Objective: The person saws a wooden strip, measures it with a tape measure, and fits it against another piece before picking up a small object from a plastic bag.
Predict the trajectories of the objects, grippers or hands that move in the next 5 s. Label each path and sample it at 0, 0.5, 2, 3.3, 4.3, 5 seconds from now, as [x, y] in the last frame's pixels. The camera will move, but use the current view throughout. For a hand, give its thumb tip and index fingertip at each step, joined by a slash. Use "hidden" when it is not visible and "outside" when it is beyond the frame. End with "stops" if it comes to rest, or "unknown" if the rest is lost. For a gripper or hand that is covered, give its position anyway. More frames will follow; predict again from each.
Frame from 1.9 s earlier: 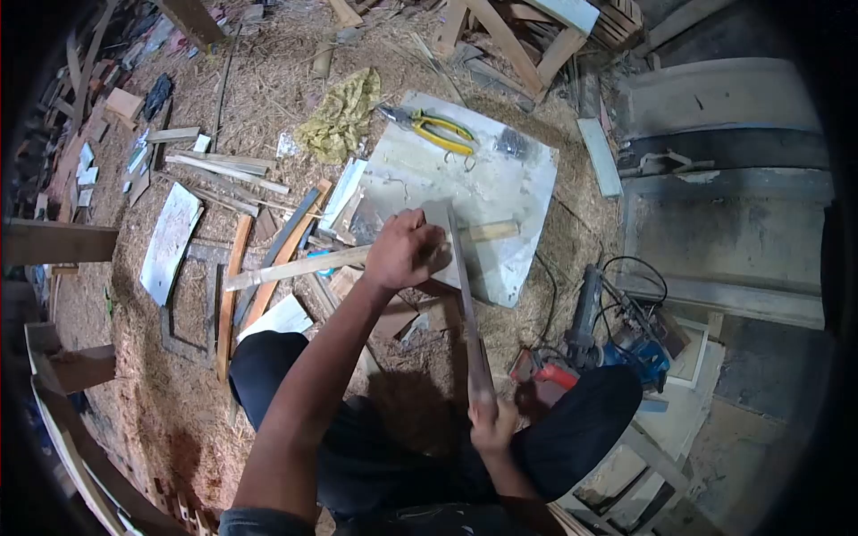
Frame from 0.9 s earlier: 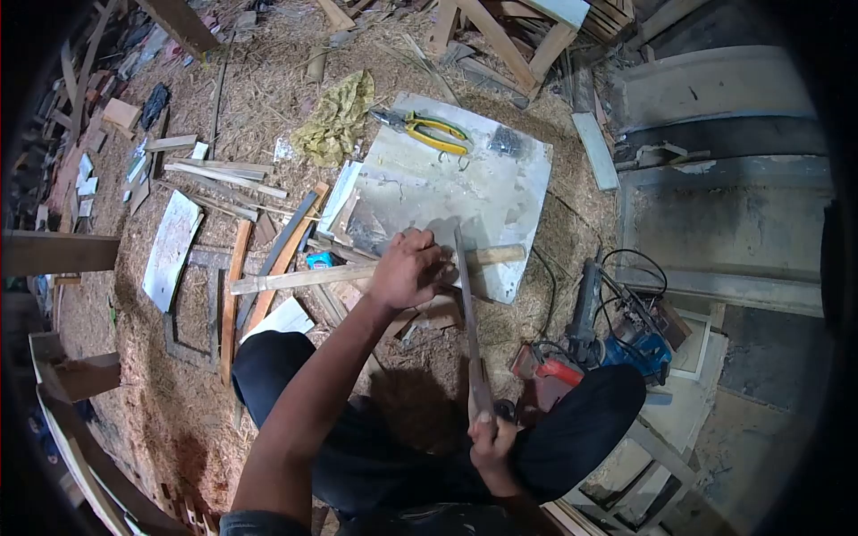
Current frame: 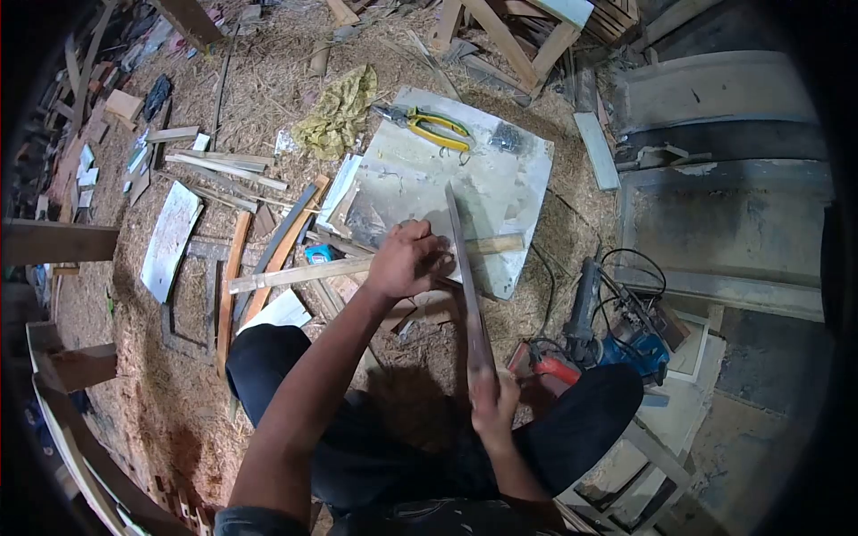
hand saw: [472, 303] [474, 329] [530, 292] [539, 292] [543, 306] [537, 313]
long pale wooden strip: [377, 263] [378, 264] [443, 234] [458, 239] stops
left hand: [440, 267]/[444, 247] [442, 264]/[446, 248] [508, 245]/[512, 237] [514, 219]/[500, 181] stops
right hand: [480, 375]/[474, 391] [486, 391]/[476, 408] [526, 325]/[513, 344] [535, 354]/[521, 372] [550, 369]/[535, 359] [543, 368]/[523, 382]

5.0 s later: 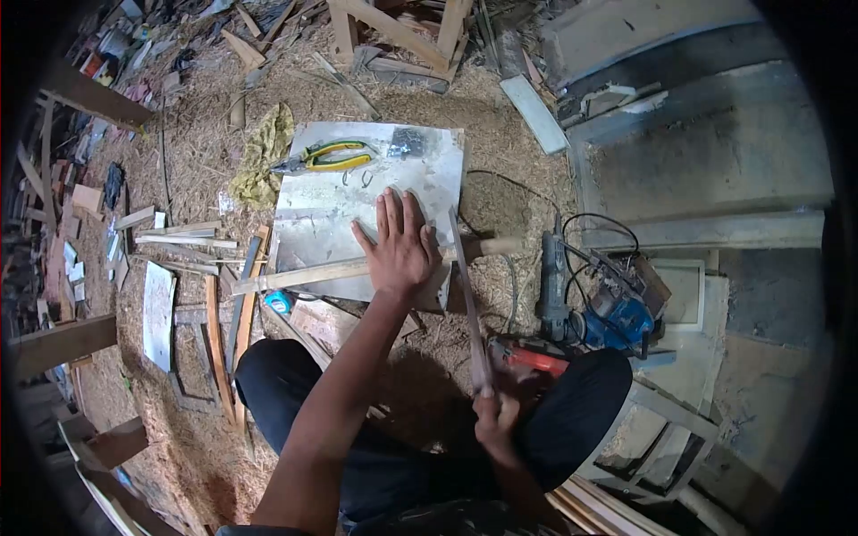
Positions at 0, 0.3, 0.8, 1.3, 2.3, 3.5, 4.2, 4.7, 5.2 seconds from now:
hand saw: [472, 319] [469, 313] [460, 257] [469, 309] [469, 287] [471, 299] [467, 288] [463, 263] [466, 279]
right hand: [485, 375]/[473, 389] [483, 378]/[466, 383] [477, 338]/[467, 353] [482, 373]/[467, 379] [479, 358]/[476, 349] [481, 383]/[477, 369] [477, 371]/[476, 367] [482, 347]/[466, 348] [481, 344]/[470, 356]

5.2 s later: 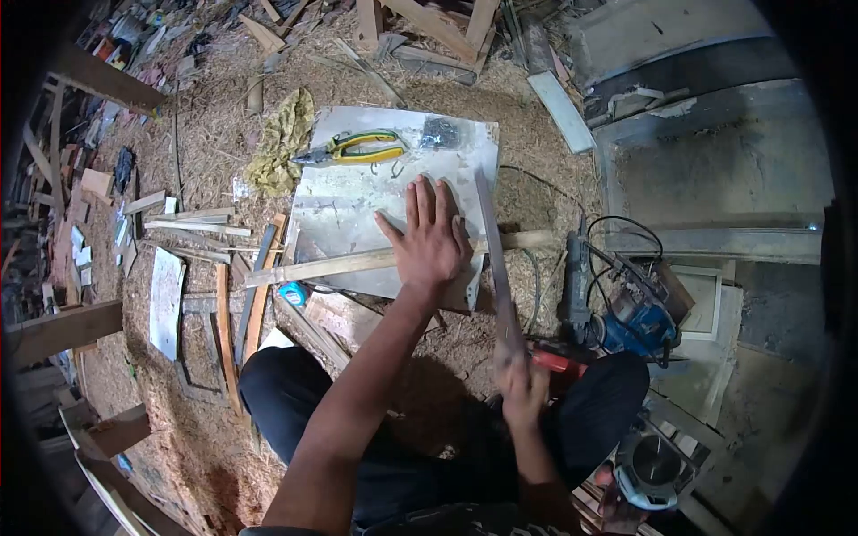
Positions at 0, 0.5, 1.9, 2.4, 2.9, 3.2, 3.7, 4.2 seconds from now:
hand saw: [500, 279] [499, 267] [500, 272] [501, 294] [505, 303] [504, 309] [505, 260] [508, 328]
long pale wooden strip: [398, 256] [389, 257] [406, 263] [410, 271] [414, 266] stops
right hand: [514, 348]/[499, 359] [514, 342]/[505, 368] [522, 344]/[513, 373] [495, 366]/[484, 380] [507, 377]/[493, 384] [512, 363]/[504, 349] [511, 349]/[504, 344] [514, 400]/[501, 414]

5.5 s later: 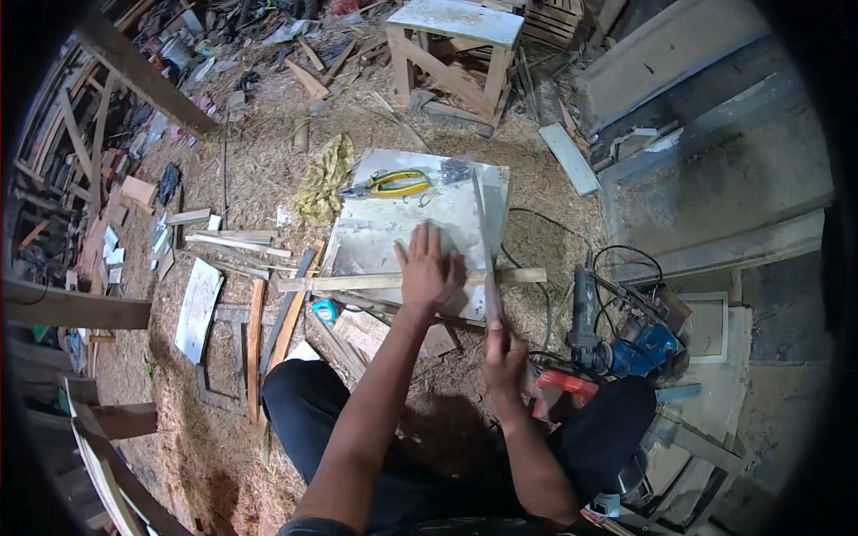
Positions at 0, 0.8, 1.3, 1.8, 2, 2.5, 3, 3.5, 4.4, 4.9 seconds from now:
hand saw: [488, 265] [488, 251] [462, 252] [471, 311] [481, 303] [473, 310] [472, 294] [479, 333] [474, 295] [477, 340]
long pale wooden strip: [410, 280] [410, 277] [398, 283] [382, 280] [387, 284] [393, 295] stops
left hand: [455, 256]/[439, 227] [468, 282]/[464, 264] [439, 281]/[437, 257] [438, 287]/[444, 268] [444, 290]/[446, 272] [452, 307]/[454, 286] [454, 308]/[455, 291] [454, 302]/[452, 282] stops
right hand: [501, 321]/[488, 337] [502, 310]/[494, 339] [478, 304]/[480, 322] [478, 372]/[469, 392] [484, 371]/[475, 392] [477, 374]/[467, 397] [475, 359]/[465, 376] [486, 400]/[478, 419] [478, 365]/[471, 385] [481, 393]/[470, 405]

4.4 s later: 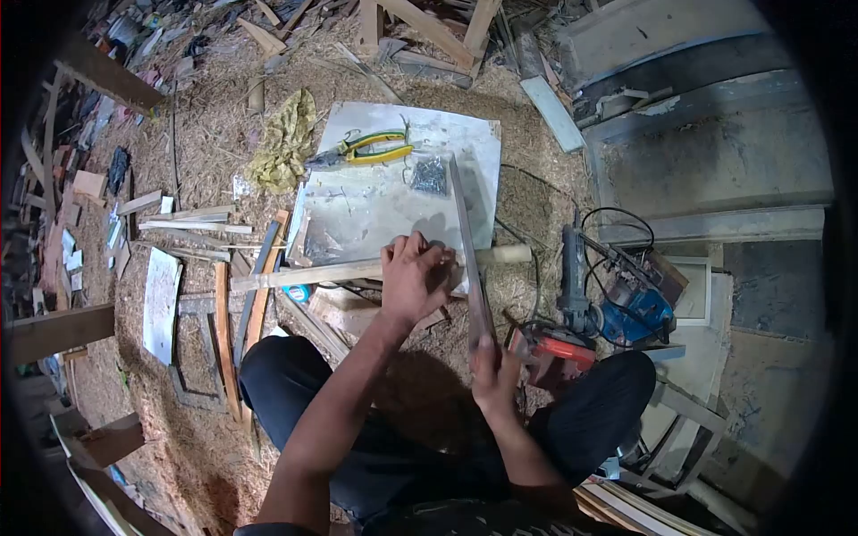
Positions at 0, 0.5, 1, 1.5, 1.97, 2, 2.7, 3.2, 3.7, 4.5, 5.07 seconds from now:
hand saw: [472, 268] [479, 318] [476, 276] [472, 278] [477, 289] [472, 269] [473, 262] [479, 329] [473, 272] [510, 320] [518, 274]
long pale wooden strip: [381, 268] [381, 270] [381, 263] [380, 262] [380, 263] [380, 263] [379, 260] [382, 261] [383, 261] [421, 259] [432, 265]
left hand: [451, 274]/[446, 254] [451, 277]/[446, 253] [448, 268]/[445, 248] [450, 265]/[447, 247] [450, 266]/[445, 247] [450, 266]/[445, 247] [450, 267]/[444, 248] [451, 268]/[447, 247] [450, 265]/[446, 246] [480, 271]/[484, 242] [493, 276]/[491, 256]
right hand: [483, 347]/[475, 367] [489, 378]/[476, 389] [493, 344]/[481, 364] [486, 357]/[470, 372] [491, 350]/[474, 363] [489, 343]/[473, 356] [491, 345]/[475, 360] [493, 388]/[478, 397] [486, 353]/[477, 373] [511, 395]/[496, 412] [530, 338]/[520, 366]

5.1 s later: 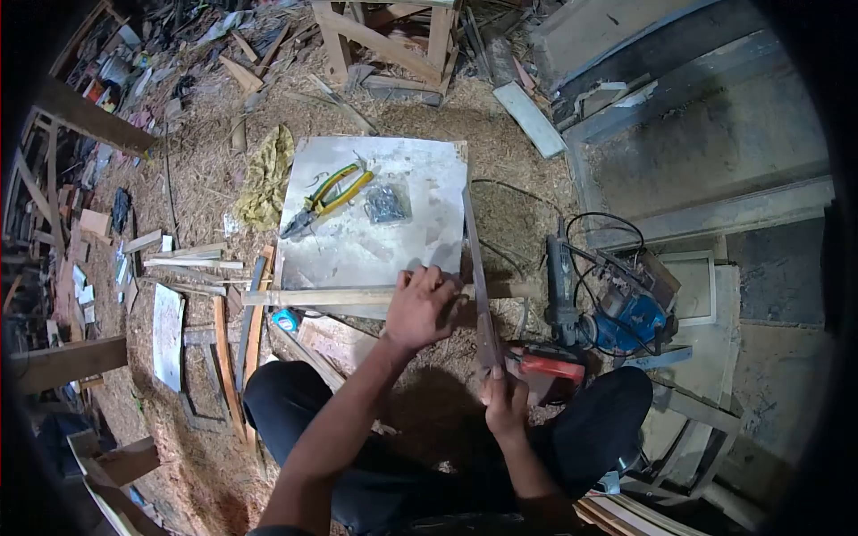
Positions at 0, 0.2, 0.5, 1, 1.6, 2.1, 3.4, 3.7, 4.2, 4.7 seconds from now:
hand saw: [481, 297] [475, 282] [481, 336] [478, 312] [479, 295] [483, 346] [486, 345] [485, 367] [485, 366] [486, 355]
right hand: [496, 362]/[489, 390] [483, 351]/[477, 382] [489, 411]/[479, 433] [490, 382]/[480, 397] [493, 348]/[479, 370] [496, 418]/[478, 433] [499, 425]/[490, 441] [484, 441]/[477, 454] [483, 447]/[473, 461] [494, 424]/[479, 440]

